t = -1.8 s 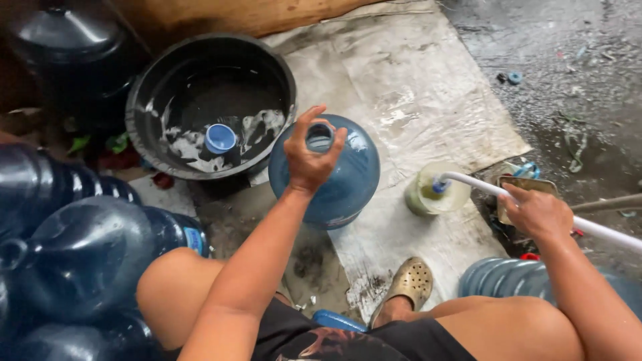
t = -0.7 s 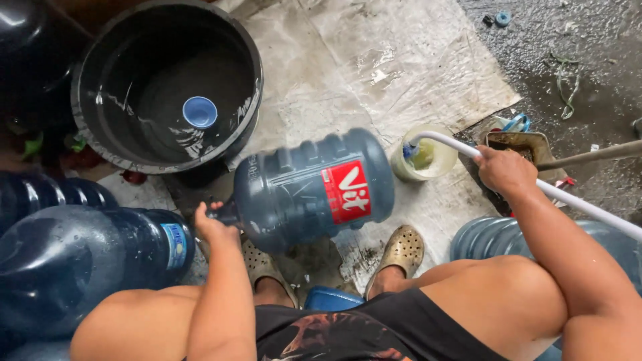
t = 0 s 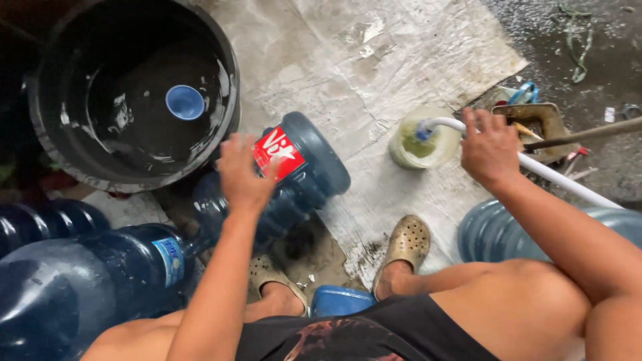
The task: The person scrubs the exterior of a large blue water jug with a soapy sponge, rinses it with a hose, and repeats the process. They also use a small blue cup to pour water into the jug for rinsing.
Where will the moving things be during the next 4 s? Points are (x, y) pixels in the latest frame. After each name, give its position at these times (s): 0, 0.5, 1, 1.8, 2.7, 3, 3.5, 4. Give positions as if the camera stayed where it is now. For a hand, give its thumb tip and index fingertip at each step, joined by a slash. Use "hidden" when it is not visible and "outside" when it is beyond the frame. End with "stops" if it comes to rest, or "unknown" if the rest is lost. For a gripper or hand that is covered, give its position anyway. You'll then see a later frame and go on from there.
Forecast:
large blue water jug with red Vit label: (271, 183) (281, 185) (285, 178) (283, 166) (282, 167) (288, 166) (294, 166) (293, 162)
dark scrubbing sponge: hidden hidden (417, 152) (344, 161) (316, 121) (320, 118) (323, 129) (324, 134)
bottle brush with long bent white handle: (517, 157) (486, 139) stops
left hand: (276, 161)/(252, 136) (332, 188)/(298, 146) (331, 206)/(312, 150) (343, 178)/(307, 127) (347, 182)/(307, 130) (348, 187)/(311, 134) (352, 190)/(310, 139) (343, 172)/(299, 126)
right hand: (461, 140)/(467, 108) (410, 163)/(406, 150) (412, 139)/(411, 137) (352, 164)/(334, 144) (321, 127)/(314, 119) (324, 119)/(318, 115) (328, 134)/(321, 124) (324, 128)/(318, 126)

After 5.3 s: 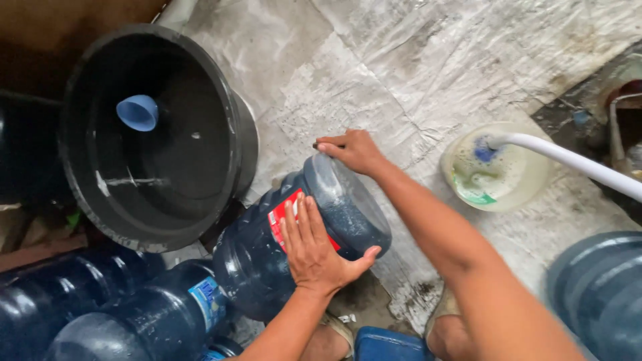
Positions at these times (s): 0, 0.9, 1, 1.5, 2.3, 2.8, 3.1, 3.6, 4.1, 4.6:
large blue water jug with red Vit label: (298, 239) (301, 255) (303, 257) (305, 255) (296, 226) (291, 231) (284, 226) (291, 228) (293, 227) (289, 210)
dark scrubbing sponge: (319, 146) (347, 174) (351, 174) (356, 175) (374, 196) (384, 218) (370, 210) (368, 230) hidden hidden
left hand: (377, 244)/(309, 199) (364, 300)/(323, 223) (371, 304)/(325, 228) (373, 301)/(324, 226) (336, 249)/(298, 173) (335, 252)/(296, 179) (328, 233)/(291, 169) (323, 228)/(279, 180) (206, 281)/(183, 266) (290, 312)/(268, 286)
right hand: (321, 146)/(318, 142) (347, 174)/(345, 172) (352, 177)/(347, 171) (358, 178)/(355, 170) (375, 198)/(376, 193) (385, 218)/(390, 221) (367, 218)/(377, 199) (382, 224)/(387, 218) (502, 148)/(508, 132) (330, 191)/(362, 168)

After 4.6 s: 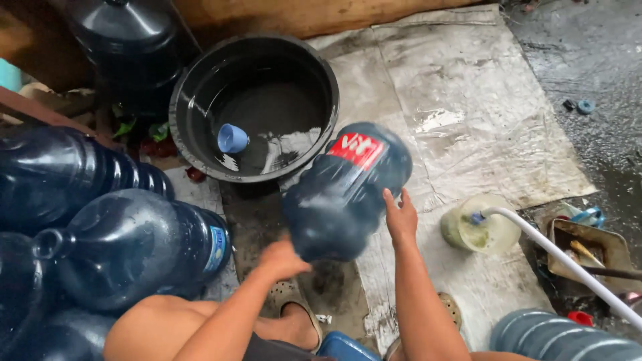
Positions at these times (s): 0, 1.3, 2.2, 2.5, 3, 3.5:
large blue water jug with red Vit label: (346, 193) (390, 132) (411, 163) (423, 159) (431, 155) (419, 161)
small blue plastic cup: (232, 138) (260, 143) (439, 84) (316, 90) (259, 156) (336, 116)
left hand: (312, 268)/(293, 247) (250, 134)/(253, 126) (404, 101)/(445, 73) (304, 105)/(312, 79) (262, 166)/(255, 147) (323, 124)/(326, 97)
right hand: (383, 191)/(403, 191) (393, 121)/(409, 115) (390, 138)/(428, 109) (405, 146)/(444, 131) (524, 156)/(530, 150) (503, 164)/(514, 161)

